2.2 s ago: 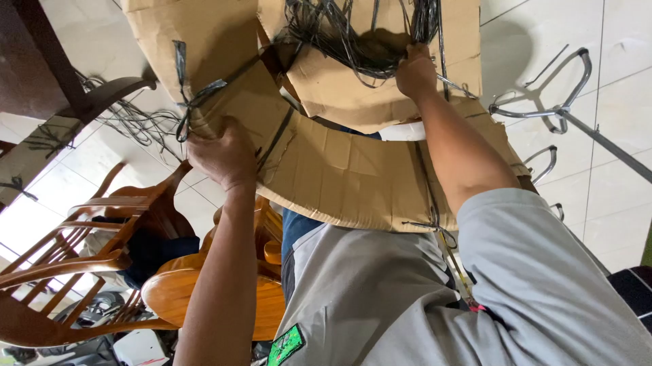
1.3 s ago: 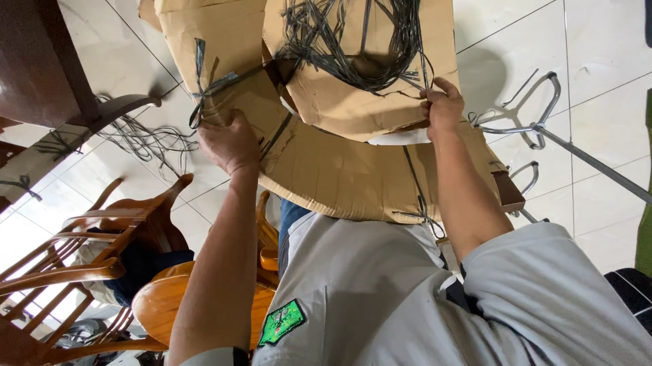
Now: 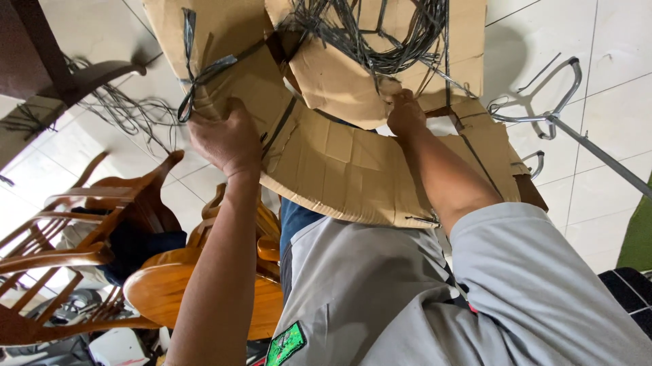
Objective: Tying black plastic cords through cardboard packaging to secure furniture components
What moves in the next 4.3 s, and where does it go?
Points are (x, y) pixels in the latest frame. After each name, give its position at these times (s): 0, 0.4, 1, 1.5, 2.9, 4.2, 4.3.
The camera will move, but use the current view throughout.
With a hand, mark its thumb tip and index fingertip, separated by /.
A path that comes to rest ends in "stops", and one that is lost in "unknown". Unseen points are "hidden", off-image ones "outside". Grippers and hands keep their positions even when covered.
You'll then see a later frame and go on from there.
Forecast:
black plastic cord: hidden hidden hidden (405, 138) (430, 160) outside outside
left hand: (230, 104)/(212, 111) (225, 104)/(207, 109) (234, 104)/(215, 105) (236, 114)/(216, 111) (231, 105)/(212, 99) (303, 91)/(301, 38) (307, 93)/(298, 34)
right hand: (394, 110)/(393, 99) (385, 117)/(385, 109) (365, 118)/(364, 118) (416, 123)/(411, 120) (440, 166)/(444, 151) unknown

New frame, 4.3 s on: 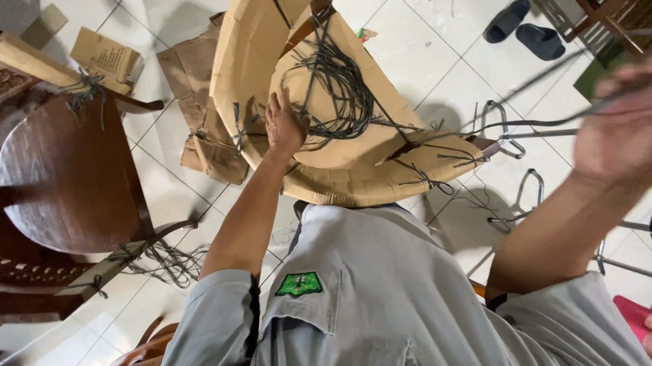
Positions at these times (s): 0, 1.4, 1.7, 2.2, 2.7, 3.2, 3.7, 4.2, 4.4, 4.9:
black plastic cord: (540, 122) (409, 123) (385, 127) (370, 143) (321, 184) (320, 185) (326, 172) (330, 159) (310, 152) (265, 151)
left hand: (301, 119)/(286, 88) (278, 173)/(282, 179) (264, 179)/(267, 181) (247, 169)/(256, 181) (322, 180)/(319, 186) (299, 183)/(304, 202) (302, 176)/(303, 187) (277, 175)/(287, 189) (240, 179)/(244, 186) (155, 166)/(167, 177)
right hand: (642, 85)/(643, 82) (534, 64)/(552, 61) (495, 74)/(502, 62) (448, 104)/(440, 98) (329, 192)/(320, 158) (336, 173)/(338, 186) (349, 165)/(350, 173) (373, 136)/(373, 139) (366, 125)/(369, 127) (360, 130)/(363, 132)

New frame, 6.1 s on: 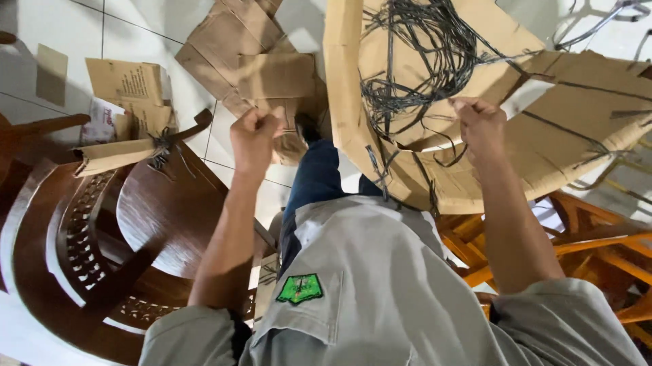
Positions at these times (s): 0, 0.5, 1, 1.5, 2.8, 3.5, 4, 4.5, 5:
black plastic cord: (392, 110) (355, 88) (329, 72) (345, 69) (370, 63) (399, 66) (353, 57) (344, 59) (334, 71)
left hand: (276, 119)/(280, 122) (333, 107)/(337, 110) (297, 69)/(308, 73) (245, 61)/(255, 61) (360, 59)/(358, 81) (351, 66)/(348, 67) (349, 52)/(331, 79) (341, 46)/(331, 62) (321, 28)/(326, 15)
right hand: (457, 106)/(453, 108) (389, 101)/(387, 103) (375, 83)/(375, 89) (434, 82)/(424, 95) (383, 66)/(386, 67) (466, 67)/(455, 68) (355, 78)/(361, 53) (350, 82)/(347, 70) (349, 87)/(348, 87)

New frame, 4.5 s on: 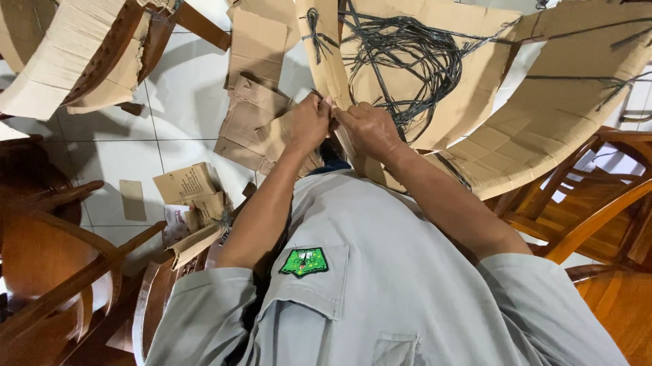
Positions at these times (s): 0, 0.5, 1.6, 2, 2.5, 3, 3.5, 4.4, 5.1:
black plastic cord: (332, 108) (329, 119) (346, 115) (355, 112) (360, 109) (349, 112) (350, 114) (354, 107) (343, 108)
left hand: (326, 99)/(324, 113) (307, 94)/(307, 84) (319, 134)/(319, 139) (326, 102)/(328, 111) (326, 109)/(327, 120) (323, 110)/(324, 121) (330, 138)/(328, 145) (341, 118)/(351, 113) (341, 103)/(339, 104)
right hand: (343, 122)/(337, 115) (344, 125)/(344, 126) (373, 107)/(375, 108) (389, 108)/(390, 113) (409, 88)/(403, 95) (401, 88)/(392, 95) (402, 89)/(399, 93) (374, 74)/(368, 80) (346, 114)/(344, 109)

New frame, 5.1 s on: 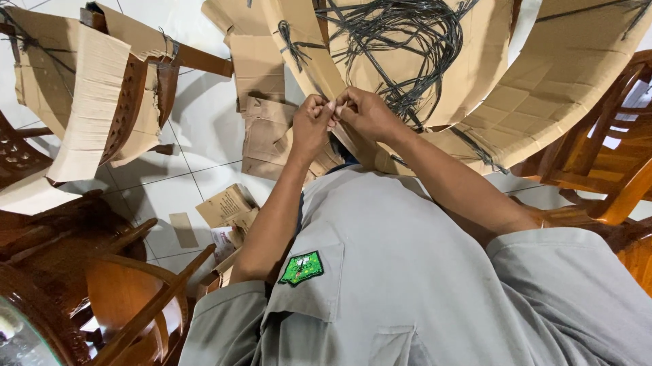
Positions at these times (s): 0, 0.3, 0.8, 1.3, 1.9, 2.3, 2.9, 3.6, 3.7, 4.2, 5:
left hand: (331, 103)/(331, 104) (328, 113)/(317, 95) (328, 120)/(319, 94) (324, 119)/(321, 104) (333, 117)/(329, 122) (326, 132)/(324, 130) (329, 131)/(327, 137) (318, 116)/(320, 122) (315, 119)/(315, 124) (351, 125)/(315, 120) (347, 129)/(314, 133)
right hand: (338, 113)/(335, 108) (334, 109)/(336, 110) (339, 115)/(340, 111) (338, 118)/(341, 119) (336, 116)/(337, 116) (356, 97)/(357, 99) (357, 94)/(357, 101) (353, 89)/(353, 89) (355, 91)/(357, 91) (389, 123)/(383, 118) (462, 71)/(460, 65)

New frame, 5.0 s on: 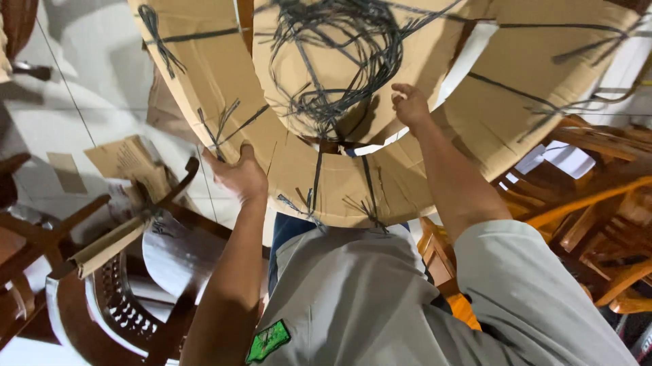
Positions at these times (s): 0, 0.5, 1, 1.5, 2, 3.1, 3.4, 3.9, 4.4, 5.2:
black plastic cord: hidden (391, 69) (401, 59) (505, 140) (386, 250) (435, 218) (453, 184) (456, 179) (435, 184) (474, 210)
left hand: (246, 145)/(204, 142) (245, 141)/(205, 144) (248, 144)/(213, 141) (248, 184)/(201, 175) (287, 257)/(293, 234) (316, 236)/(345, 223) (293, 238)/(318, 218) (275, 229)/(284, 223) (273, 242)/(288, 250) (350, 234)/(355, 244)
right hand: (394, 97)/(394, 88) (389, 82)/(391, 75) (420, 74)/(412, 59) (526, 216)/(514, 179) (424, 286)/(402, 237) (540, 184)/(540, 174) (630, 108)/(640, 99) outside (587, 98)/(593, 95) (385, 234)/(380, 232)

